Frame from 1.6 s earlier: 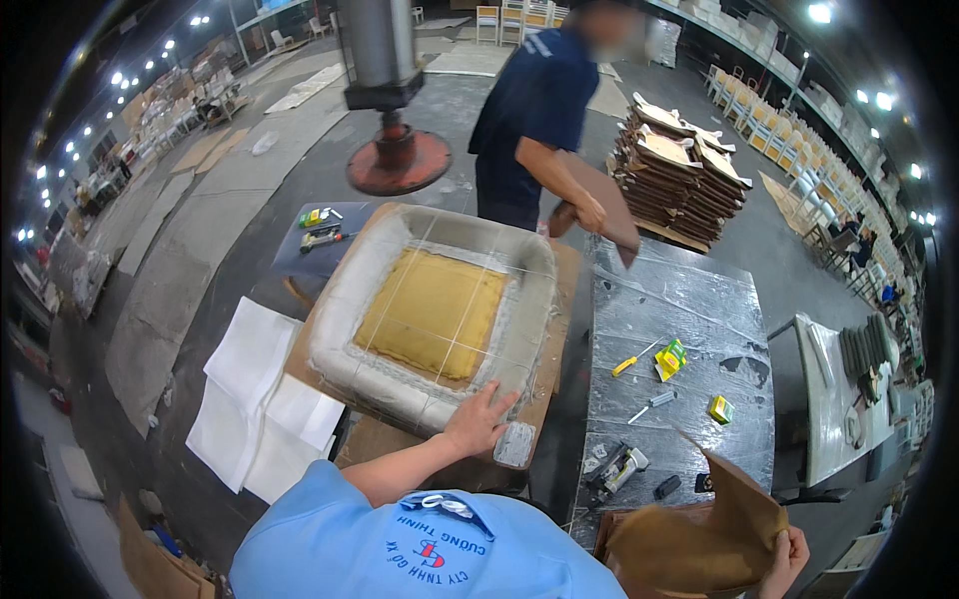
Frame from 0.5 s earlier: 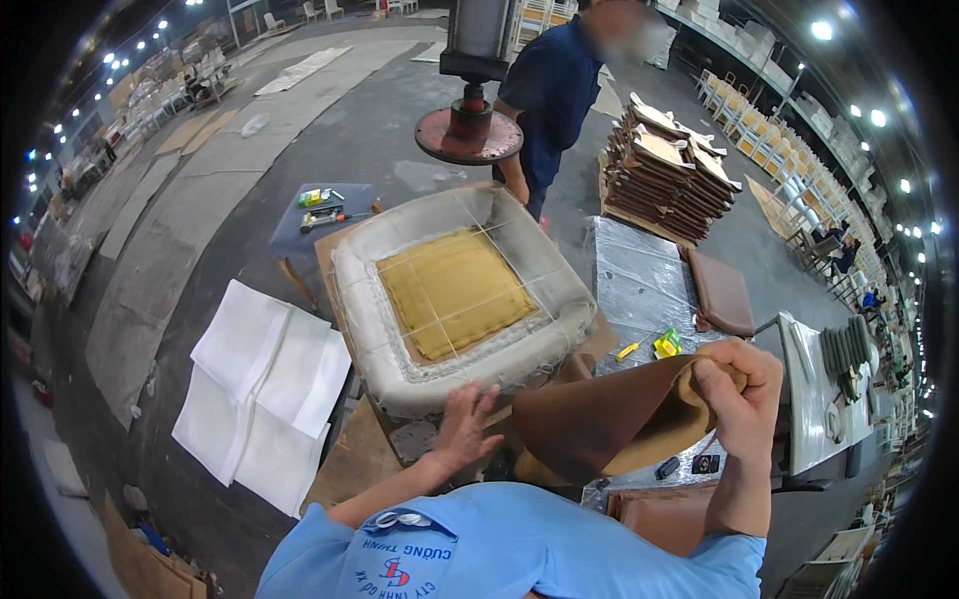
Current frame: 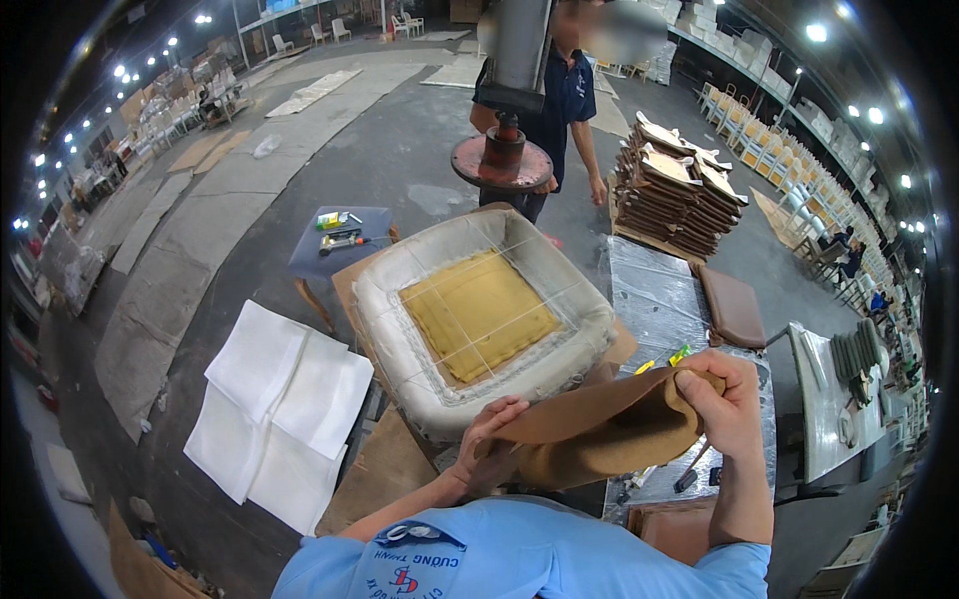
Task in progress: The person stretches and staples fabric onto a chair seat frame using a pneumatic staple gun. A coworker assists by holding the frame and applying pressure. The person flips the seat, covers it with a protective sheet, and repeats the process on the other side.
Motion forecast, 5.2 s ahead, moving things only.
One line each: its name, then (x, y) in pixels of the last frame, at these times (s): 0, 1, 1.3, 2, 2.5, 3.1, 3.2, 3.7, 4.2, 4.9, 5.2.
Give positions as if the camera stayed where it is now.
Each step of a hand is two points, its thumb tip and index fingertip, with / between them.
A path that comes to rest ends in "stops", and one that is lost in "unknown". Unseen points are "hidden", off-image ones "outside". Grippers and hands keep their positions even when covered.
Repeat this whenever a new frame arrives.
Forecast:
brown leather sheet with tan backing: (607, 427) (555, 362) (537, 337) (512, 367) (481, 326) (483, 330) (484, 325) (480, 320) (475, 325) (479, 313) (479, 313)
left hand: (520, 434)/(522, 404) (364, 439)/(368, 435) (335, 419)/(338, 411) (304, 326)/(308, 332) (373, 221)/(370, 228) (364, 391)/(351, 390) (367, 395)/(359, 396) (367, 368)/(371, 376) (370, 369)/(374, 376) (379, 504)/(379, 503) (317, 480)/(317, 480)
right hand: (680, 379)/(672, 379) (714, 250)/(709, 226) (684, 266)/(665, 252) (681, 295)/(679, 291) (573, 216)/(572, 211) (609, 354)/(613, 348) (607, 373)/(610, 370) (607, 352)/(606, 364) (608, 352)/(613, 356) (374, 371)/(371, 360) (383, 385)/(377, 376)

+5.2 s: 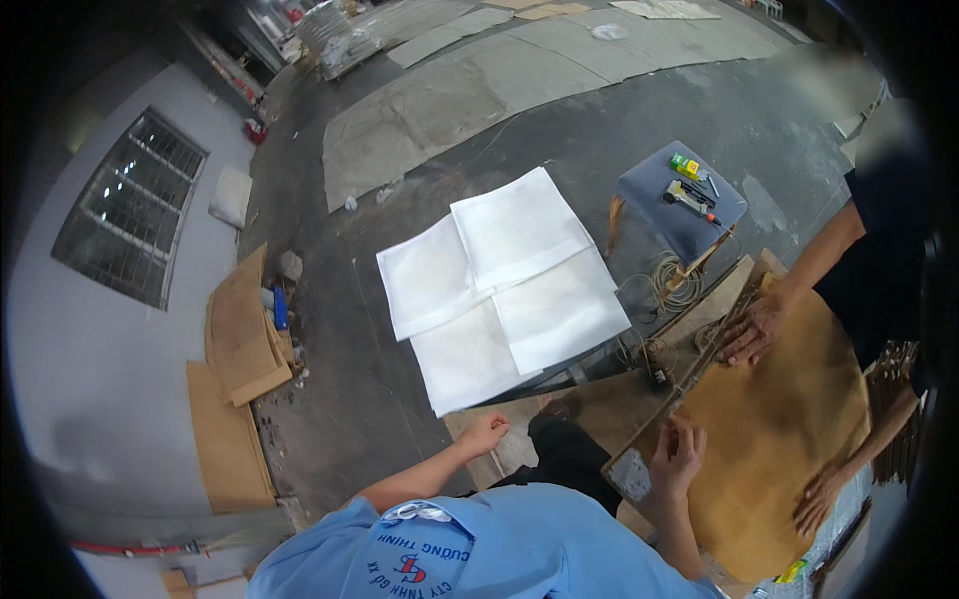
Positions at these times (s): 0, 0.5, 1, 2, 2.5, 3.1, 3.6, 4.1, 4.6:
plywood seat board with white foam: (520, 228) (520, 228) (520, 228) (533, 238) (527, 237) (535, 231) (517, 190) (514, 212) (551, 165)
left hand: (511, 427)/(509, 422) (474, 419)/(451, 418) (454, 352)/(438, 350) (494, 242)/(496, 235) (494, 276)/(510, 257) (480, 246)/(495, 226) (478, 169)/(478, 165) (456, 179)/(466, 178) (429, 125)/(447, 108)
right hand: (665, 431)/(670, 421) (667, 446)/(675, 433) (596, 400)/(613, 391) (505, 390)/(513, 391) (510, 382)/(518, 382) (516, 382)/(524, 382) (513, 380)/(521, 385) (544, 375)/(548, 379) (588, 323)/(570, 327)

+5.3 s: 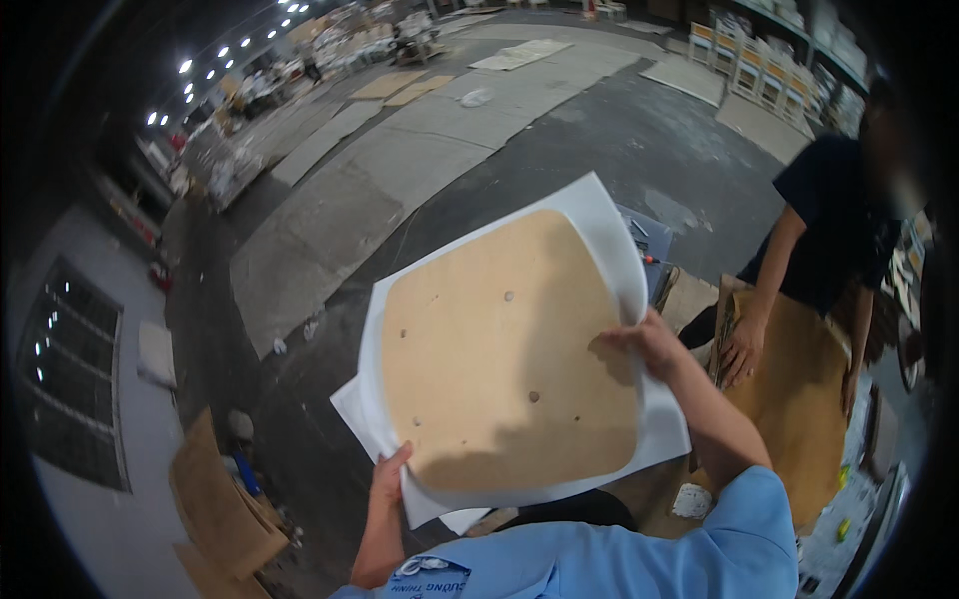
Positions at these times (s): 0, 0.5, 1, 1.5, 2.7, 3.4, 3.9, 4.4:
plywood seat board with white foam: (506, 356) (499, 359) (420, 325) (493, 303) (747, 404) (800, 395) (799, 406) (793, 406)
left hand: (410, 444)/(407, 428) (418, 447)/(418, 431) (225, 401)/(265, 339) (412, 397)/(433, 371) (535, 328)/(597, 325) (688, 355)/(710, 355) (708, 431)/(701, 432) (718, 458)/(708, 438)
right hand: (604, 336)/(600, 315) (611, 317)/(600, 309) (635, 290)/(586, 270) (598, 326)/(602, 295) (798, 496)/(807, 475) (836, 451)/(824, 437) (836, 462)/(830, 450) (826, 464)/(824, 455)

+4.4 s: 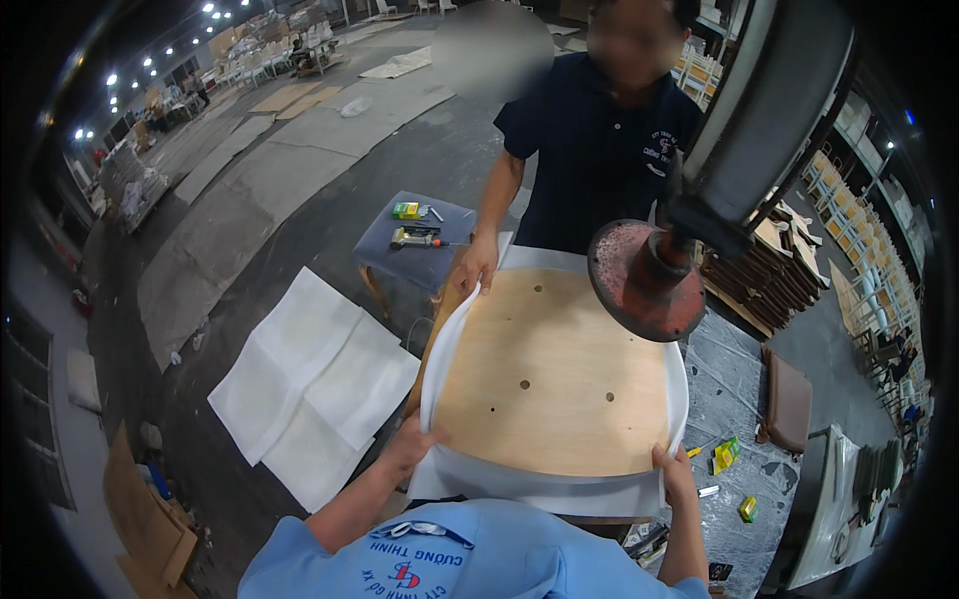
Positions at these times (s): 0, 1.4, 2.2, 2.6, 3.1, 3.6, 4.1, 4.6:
brown leather sheet with tan backing: (435, 344) (435, 344) (410, 388) (413, 384) hidden hidden hidden hidden
left hand: (451, 431)/(448, 410) (447, 450)/(434, 407) (405, 390)/(409, 390) (412, 392)/(410, 399) (405, 384)/(401, 390) (427, 359)/(420, 367) stops
right hand: (654, 446)/(658, 436) (627, 457)/(659, 444) (671, 425)/(664, 428) (650, 431)/(654, 428) (652, 436)/(647, 439) (656, 415)/(657, 414) stops

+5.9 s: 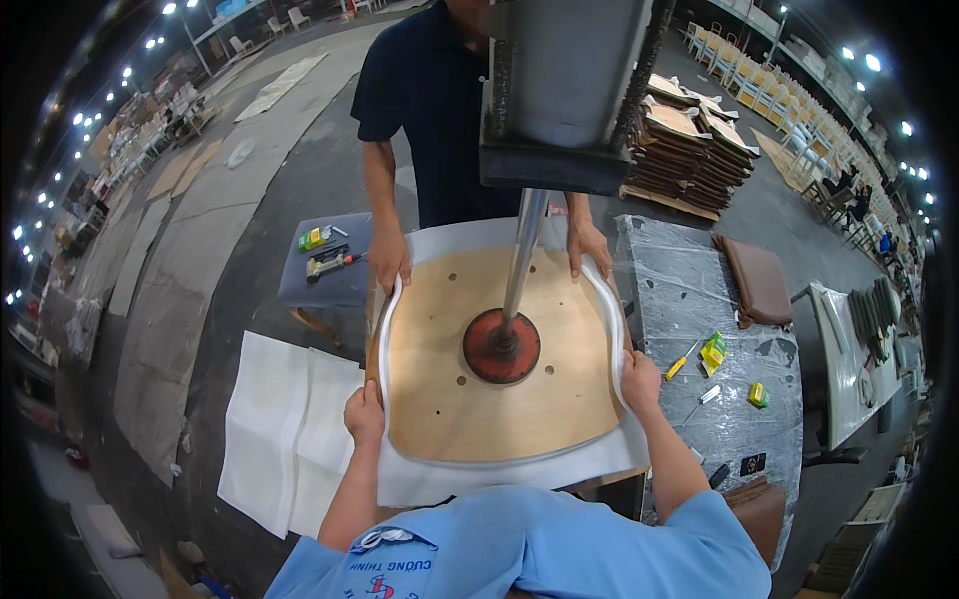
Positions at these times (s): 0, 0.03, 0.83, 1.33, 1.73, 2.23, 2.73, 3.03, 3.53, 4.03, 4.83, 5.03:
brown leather sheet with tan backing: (373, 359) (374, 359) (381, 360) (397, 358) (397, 358) (397, 358) (397, 358) (397, 358) (397, 358) (400, 385) (393, 376) (402, 370)
left hand: (368, 377)/(374, 395) (369, 377)/(374, 395) (368, 368)/(366, 387) (450, 375)/(441, 349) (436, 381)/(424, 351) (434, 392)/(422, 360) (417, 406)/(414, 374) (351, 442)/(340, 423) (409, 464)/(424, 468) (408, 433)/(410, 452) (426, 450)/(451, 464) (460, 450)/(486, 474)
right hand: (626, 352)/(628, 358) (625, 352)/(628, 359) (618, 350)/(625, 358) (540, 365)/(552, 337) (542, 372)/(562, 339) (556, 375)/(567, 344) (581, 387)/(582, 361) (628, 415)/(629, 409) (515, 458)/(504, 463) (488, 434)/(479, 460) (589, 426)/(569, 440) (580, 424)/(562, 441)

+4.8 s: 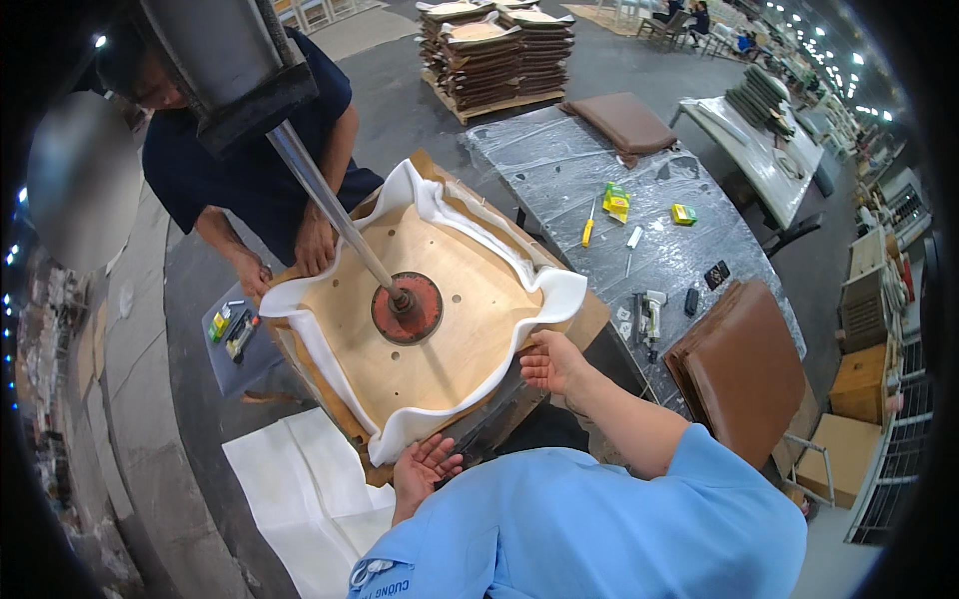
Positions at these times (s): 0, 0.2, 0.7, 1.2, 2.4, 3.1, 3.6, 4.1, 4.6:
brown leather sheet with tan backing: (322, 386) (326, 376) (345, 370) (347, 373) (318, 383) stops
gray pneumatic staple gun: (649, 317) (649, 317) (649, 317) (649, 317) (645, 314) (634, 349) (593, 351) (558, 336) (520, 324)
left hand: (409, 439)/(439, 438) (436, 420)/(475, 427) (418, 422)/(443, 429) (415, 425)/(439, 429) (526, 417)/(510, 396) (523, 347)/(518, 342) (531, 356)/(520, 353) (521, 347)/(512, 346) (518, 335)/(512, 338)
right hand: (534, 328)/(526, 352) (526, 332)/(521, 357) (508, 351)/(514, 376) (534, 323)/(535, 348) (642, 322)/(650, 310) (619, 357)/(625, 342) (584, 372)/(584, 357) (561, 357)/(566, 350) (542, 338)/(548, 337)

